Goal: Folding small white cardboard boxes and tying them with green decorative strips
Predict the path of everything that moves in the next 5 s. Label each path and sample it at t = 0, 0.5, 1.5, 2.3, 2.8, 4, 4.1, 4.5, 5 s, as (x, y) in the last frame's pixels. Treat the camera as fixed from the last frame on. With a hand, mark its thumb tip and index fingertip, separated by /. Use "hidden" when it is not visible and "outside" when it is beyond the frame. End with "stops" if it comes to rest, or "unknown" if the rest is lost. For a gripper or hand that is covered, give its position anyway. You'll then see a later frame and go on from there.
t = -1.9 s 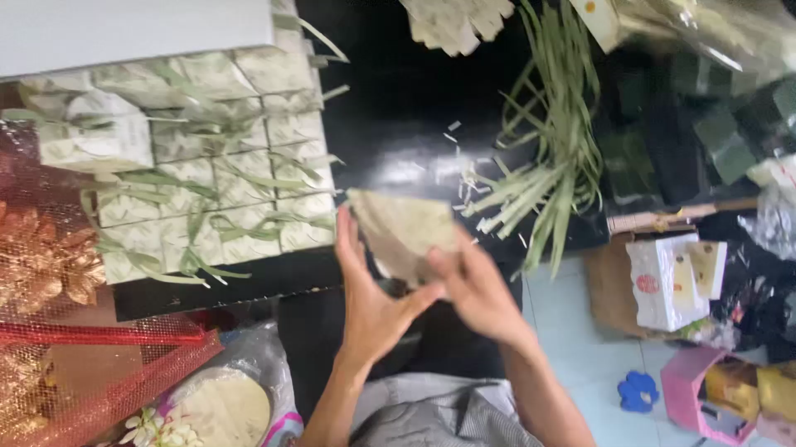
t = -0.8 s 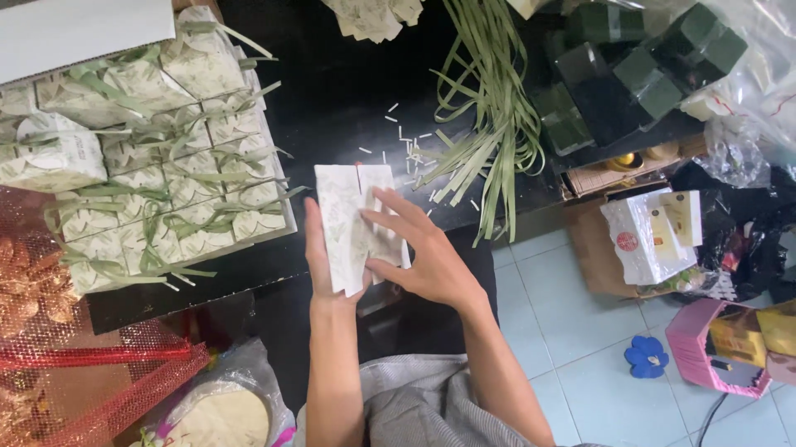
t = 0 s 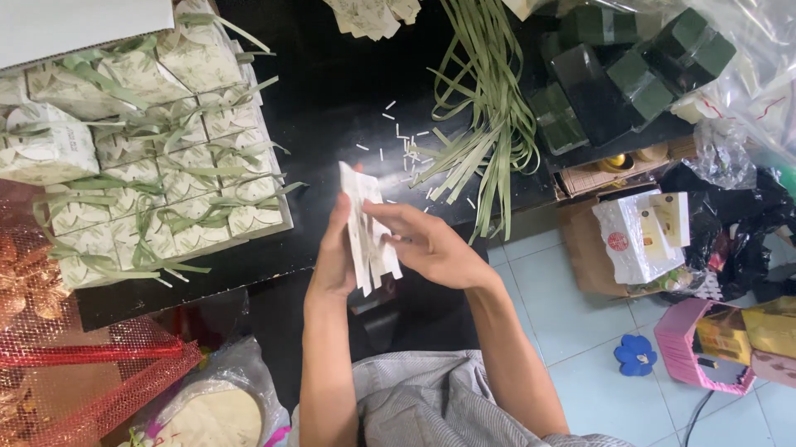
small white leaf-patterned cardboard box: (368, 228) (341, 220) (387, 214) (389, 224) (391, 236) (395, 251) (395, 257) (392, 254) (386, 256)
left hand: (342, 182)/(368, 173) (295, 186)/(338, 169) (374, 207)/(361, 203) (382, 222)/(379, 199) (380, 231)/(382, 219) (382, 234)/(375, 180) (381, 235)/(381, 184) (375, 229)/(388, 197) (368, 234)/(371, 204)
right hand: (399, 249)/(364, 209) (382, 273)/(364, 241) (435, 202)/(430, 202) (412, 233)/(410, 170) (401, 232)/(403, 220) (394, 251)/(396, 192) (394, 252)/(392, 210) (398, 252)/(417, 164) (411, 230)/(392, 220)

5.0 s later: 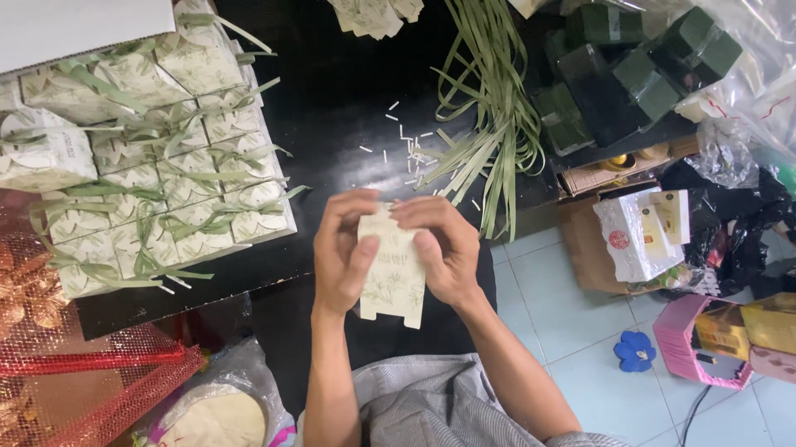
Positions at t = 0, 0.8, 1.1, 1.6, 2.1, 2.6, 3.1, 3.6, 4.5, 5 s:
small white leaf-patterned cardboard box: (392, 261) (373, 225) (375, 236) (359, 199) (386, 193) (384, 191) (369, 195) (368, 192) (374, 194) (374, 197)
left hand: (374, 238)/(376, 207) (330, 185)/(363, 181) (346, 195)/(352, 193) (323, 203)/(330, 186) (359, 224)/(348, 186) (341, 199)/(360, 203) (342, 200)/(335, 178) (364, 207)/(348, 173) (361, 212)/(352, 182) (354, 209)/(353, 179)
right hand: (418, 234)/(398, 224) (413, 302)/(403, 191) (378, 264)/(377, 173) (350, 238)/(373, 180) (365, 229)/(396, 178) (362, 230)/(392, 176) (357, 232)/(388, 194) (369, 233)/(398, 198) (375, 229)/(400, 159) (379, 221)/(374, 192)

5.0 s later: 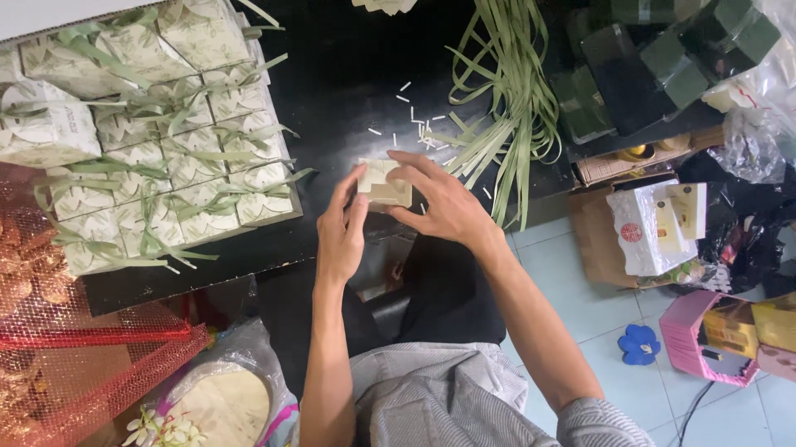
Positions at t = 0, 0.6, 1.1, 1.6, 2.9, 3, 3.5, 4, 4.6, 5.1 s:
small white leaf-patterned cardboard box: (384, 183) (381, 183) (381, 184) (380, 184) (380, 182) (377, 182) (378, 182) (386, 180) (369, 202) (375, 205)
left hand: (363, 195)/(363, 163) (351, 184)/(365, 168) (358, 178)/(353, 155) (359, 176)/(354, 156) (372, 184)/(362, 169) (374, 186)/(360, 170) (374, 190)/(360, 170) (367, 215)/(346, 171) (351, 184)/(353, 190) (383, 194)/(343, 172)
right hand: (388, 208)/(384, 178) (386, 212)/(389, 178) (408, 180)/(386, 157) (401, 186)/(384, 186) (395, 178)/(391, 165) (391, 182)/(382, 176) (386, 192)/(379, 186) (420, 171)/(409, 163) (379, 233)/(375, 194) (378, 246)/(385, 238)

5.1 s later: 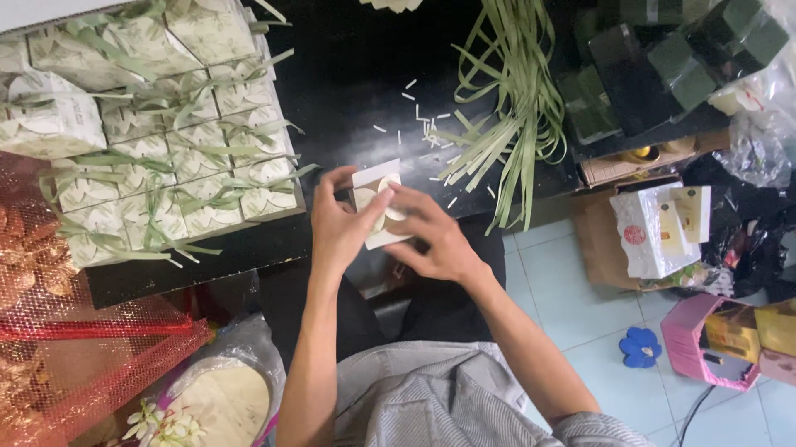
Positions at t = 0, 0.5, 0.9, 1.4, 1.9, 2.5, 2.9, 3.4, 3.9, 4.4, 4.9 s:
small white leaf-patterned cardboard box: (381, 204) (389, 204) (387, 204) (403, 205) (381, 194) (394, 197) (391, 197) (391, 194) (392, 193) (392, 208) (385, 208)
left hand: (389, 193)/(349, 170) (378, 209)/(365, 211) (358, 210)/(353, 204) (381, 220)/(377, 206) (352, 211)/(351, 196) (389, 225)/(386, 219) (356, 202)/(354, 201) (360, 200)/(357, 195) (373, 232)/(371, 201) (370, 209)/(369, 203) (337, 200)/(323, 178)
right hand: (383, 244)/(390, 237) (385, 226)/(406, 194) (423, 197)/(419, 181) (440, 196)/(439, 186) (414, 199)/(409, 191) (437, 193)/(436, 183) (423, 193)/(427, 188) (427, 198)/(429, 193) (421, 199)/(423, 188) (415, 193)/(415, 189) (437, 210)/(435, 155)

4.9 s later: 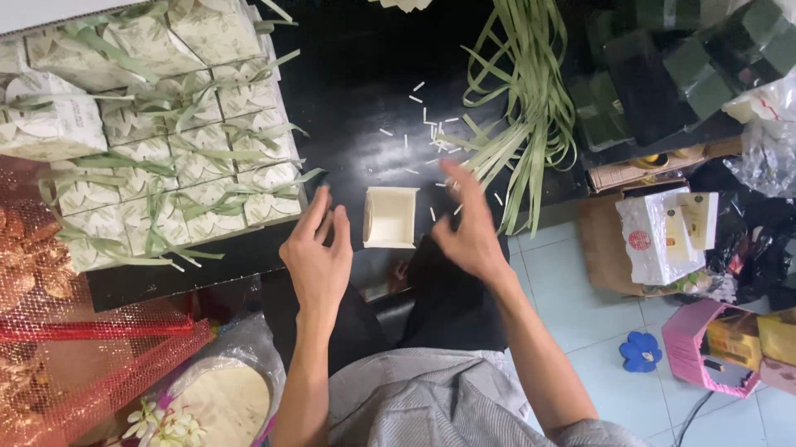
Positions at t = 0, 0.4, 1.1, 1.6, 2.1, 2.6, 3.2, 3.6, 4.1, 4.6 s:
small white leaf-patterned cardboard box: (391, 217) (385, 178) (387, 174) (381, 164) (380, 162) (377, 156) (378, 156) (385, 159) (383, 163) (375, 168)
small gift in clear wrapping: hidden hidden hidden hidden outside (317, 17) (384, 151) hidden hidden hidden
left hand: (341, 208)/(327, 186) (334, 196)/(312, 172) outside outside outside (339, 62)/(340, 34) (378, 138)/(385, 124) (357, 161)/(371, 153) (377, 182)/(373, 158) (352, 157)/(342, 137)
right hand: (443, 219)/(442, 163) (390, 210)/(413, 122) (386, 208)/(413, 146) (380, 191)/(403, 132) (378, 190)/(401, 132) (373, 192)/(395, 134) (371, 200)/(404, 120) (376, 199)/(388, 166) (385, 193)/(408, 131) (386, 169)/(383, 135)

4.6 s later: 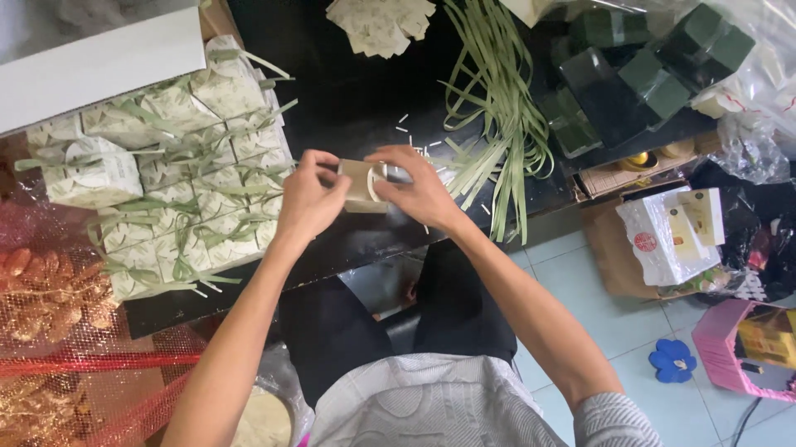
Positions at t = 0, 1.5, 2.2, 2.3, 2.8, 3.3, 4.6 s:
green ribbon strip: hidden hidden hidden hidden (489, 197) (447, 276) (412, 225)
left hand: (343, 179)/(333, 164) (360, 194)/(342, 148) (382, 205)/(373, 173) (383, 214)/(378, 187) (441, 218)/(478, 204) (446, 253)/(468, 267) (372, 183)/(371, 181)
right hand: (373, 187)/(367, 158) (378, 194)/(363, 170) (485, 126)/(488, 132) (486, 111)/(483, 110) (476, 205)/(478, 205) (482, 327)/(461, 319) (382, 187)/(382, 193)

